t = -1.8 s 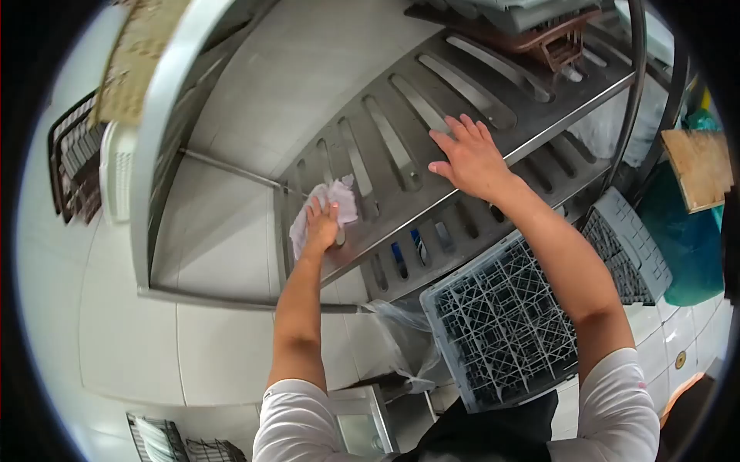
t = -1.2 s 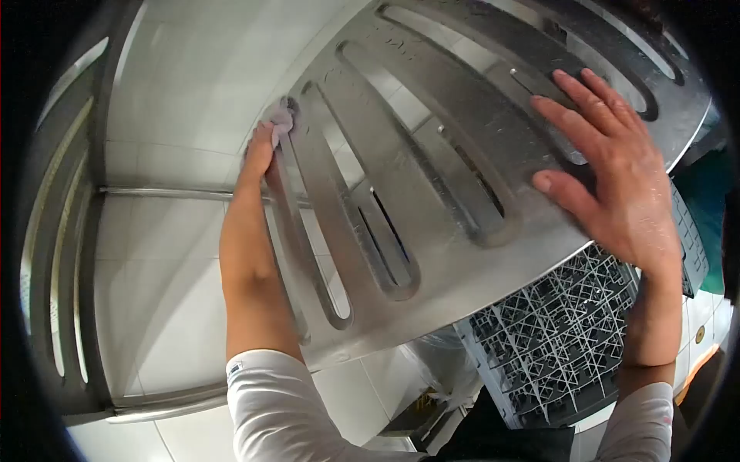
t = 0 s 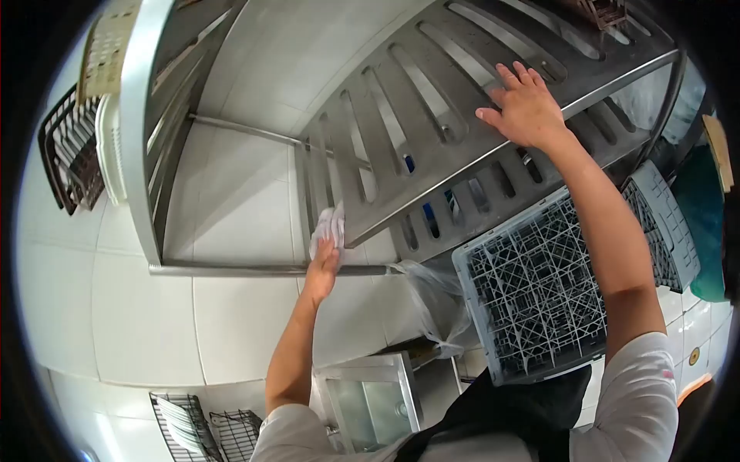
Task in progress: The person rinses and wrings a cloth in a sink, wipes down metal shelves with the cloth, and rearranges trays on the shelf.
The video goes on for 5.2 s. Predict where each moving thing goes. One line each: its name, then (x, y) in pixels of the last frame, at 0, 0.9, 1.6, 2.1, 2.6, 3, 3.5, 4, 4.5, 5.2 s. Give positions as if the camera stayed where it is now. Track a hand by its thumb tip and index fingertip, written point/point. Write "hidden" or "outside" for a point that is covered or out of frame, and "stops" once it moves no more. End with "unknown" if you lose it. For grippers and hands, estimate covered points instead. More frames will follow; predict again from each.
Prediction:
pale pink cloth: (330, 230) (318, 126) (310, 214) (375, 199) (424, 159) (407, 189) (416, 203) (396, 176) (340, 96) (306, 203)
left hand: (336, 252)/(333, 239) (313, 128)/(311, 125) (308, 233)/(307, 231) (385, 230)/(371, 210) (468, 178)/(439, 143) (423, 234)/(399, 203) (341, 235)/(326, 223) (326, 220)/(312, 215) (325, 218)/(311, 214) (295, 228)/(283, 230)

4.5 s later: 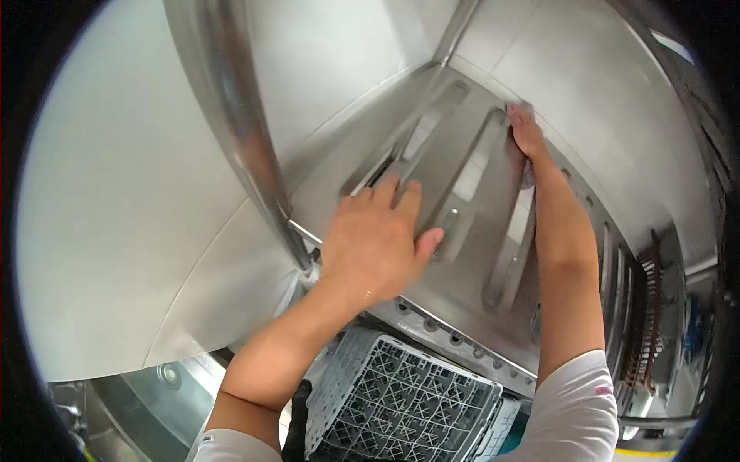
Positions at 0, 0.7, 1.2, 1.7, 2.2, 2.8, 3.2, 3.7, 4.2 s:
pale pink cloth: (526, 133) (458, 185) (507, 332) (543, 183) (583, 181) (571, 337) (571, 384) (597, 330) (599, 219)
left hand: (433, 234)/(413, 184) (418, 199)/(375, 142) (414, 200)/(374, 158) (425, 214)/(389, 168) (412, 203)/(377, 173) (411, 202)/(378, 186) (401, 214)/(370, 199) (421, 227)/(373, 196) (559, 309)/(540, 271)
right hand: (508, 122)/(510, 110) (403, 190)/(391, 171) (470, 377)/(476, 338) (533, 200)/(531, 177) (564, 176)/(565, 162) (544, 359)/(542, 325) (552, 424)/(558, 393) (581, 346)/(575, 315) (593, 219)/(586, 202)

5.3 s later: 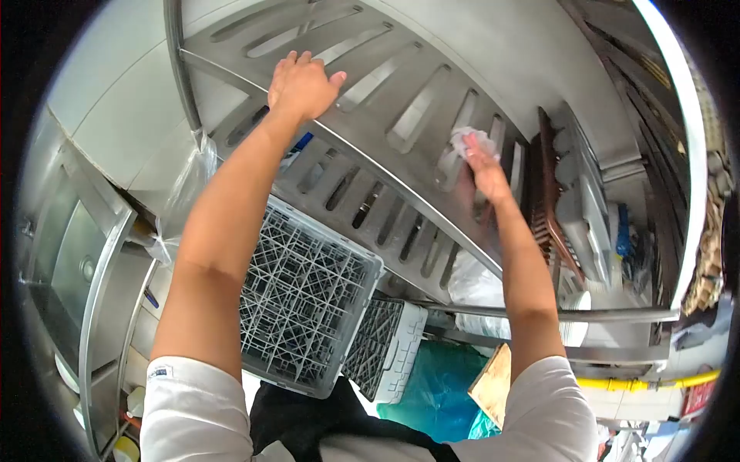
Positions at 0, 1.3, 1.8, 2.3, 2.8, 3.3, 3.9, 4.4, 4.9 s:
pale pink cloth: (473, 144) (418, 182) (508, 266) (501, 273) (500, 273) (501, 274) (486, 264) stops
gray cutlery tray: (584, 202) (584, 202) (584, 202) (580, 199) (523, 122) (438, 58) (518, 122) (515, 110) outside
brown plastic basket: (549, 208) (549, 208) (549, 208) (539, 235) (447, 160) (330, 94) (307, 25) stops
left hand: (340, 74)/(313, 62) (338, 66)/(314, 63) (468, 126)/(455, 108) (541, 191)/(545, 196) (425, 76)/(429, 83) (283, 0)/(293, 10) (430, 143)/(456, 94) (450, 94)/(470, 75) outside
right hand: (471, 153)/(465, 139) (408, 215)/(411, 178) (495, 285)/(504, 266) (498, 286)/(507, 270) (495, 288)/(503, 273) (500, 287)/(503, 267) (496, 273)/(496, 251) stops

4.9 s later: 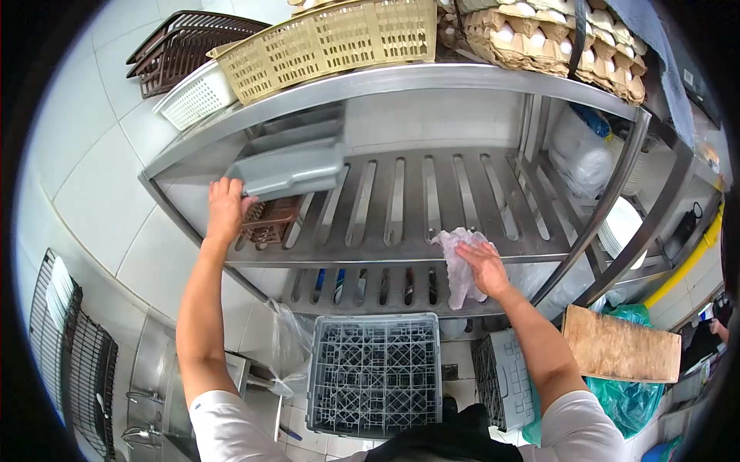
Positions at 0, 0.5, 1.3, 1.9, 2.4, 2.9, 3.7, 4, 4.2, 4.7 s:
pale pink cloth: (461, 263) (460, 262) (415, 256) (424, 172) (377, 185) (369, 253) (440, 197) (438, 159) (438, 150) (459, 151)
gray cutlery tray: (291, 152) (256, 178) (254, 191) stops
left hand: (251, 199)/(241, 185) (212, 223)/(208, 212) (334, 228)/(318, 221) (339, 232)/(324, 227) (338, 231)/(323, 228) (334, 231)/(324, 232) stops
right hand: (475, 265)/(460, 250) (474, 265)/(458, 250) (408, 250)/(401, 227) (407, 160)/(408, 150) (373, 191)/(367, 186) (390, 261)/(370, 261) (448, 214)/(440, 202) (436, 167)/(433, 160) (436, 156)/(436, 147) (454, 158)/(459, 155)

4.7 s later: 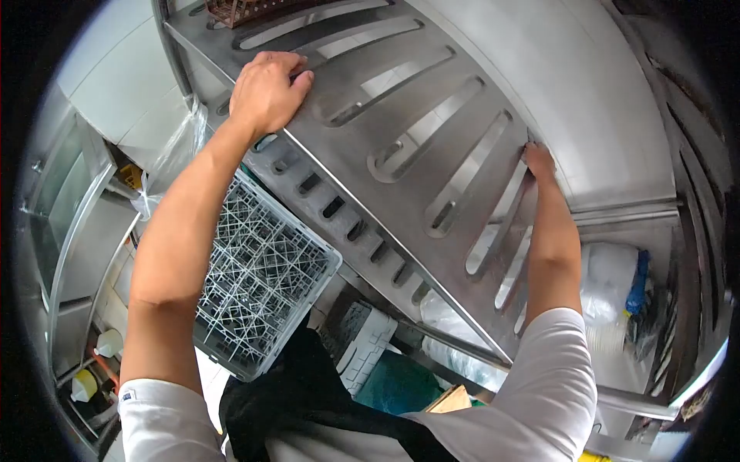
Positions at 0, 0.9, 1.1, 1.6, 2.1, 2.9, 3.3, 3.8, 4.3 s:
pale pink cloth: (534, 148) (489, 279) (483, 307) (409, 377) (515, 321) (533, 249) (549, 209) (557, 229) (532, 289)
right hand: (525, 147)/(528, 149) (492, 296)/(498, 277) (470, 324)/(486, 306) (445, 382)/(435, 376) (539, 350)/(542, 348) (535, 216)/(543, 203) (556, 178)/(556, 178) (557, 223)/(558, 228) (537, 281)/(545, 289)

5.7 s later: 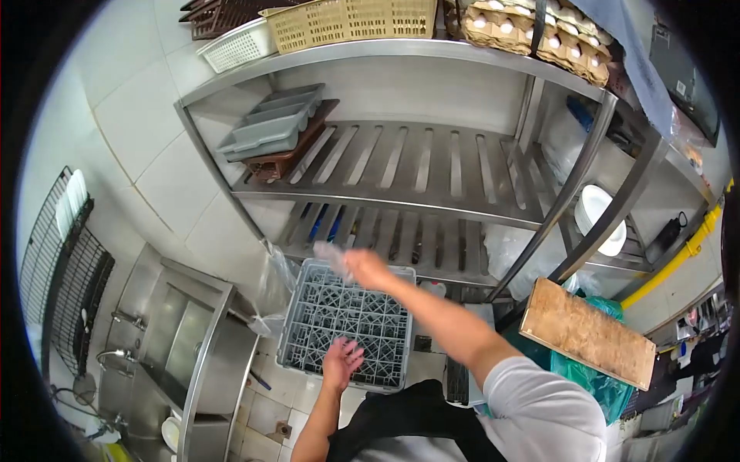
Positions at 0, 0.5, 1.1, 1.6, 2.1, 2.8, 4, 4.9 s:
pale pink cloth: (334, 258) (348, 408) (339, 410) (267, 428) (206, 398) (160, 436) (280, 455) (275, 421)
left hand: (336, 342)/(346, 340) (338, 405)/(333, 399) (344, 418)/(331, 407) (273, 429)/(257, 416) (206, 407)/(198, 391) (136, 424)/(120, 412) (271, 455)/(267, 449) (259, 428)/(252, 419)
right hand: (347, 265)/(349, 268) (368, 403)/(362, 398) (329, 383)/(310, 400) (261, 387)/(239, 406) (206, 378)/(192, 393) (135, 422)/(147, 429) (295, 449)/(289, 432) (304, 400)/(304, 402)

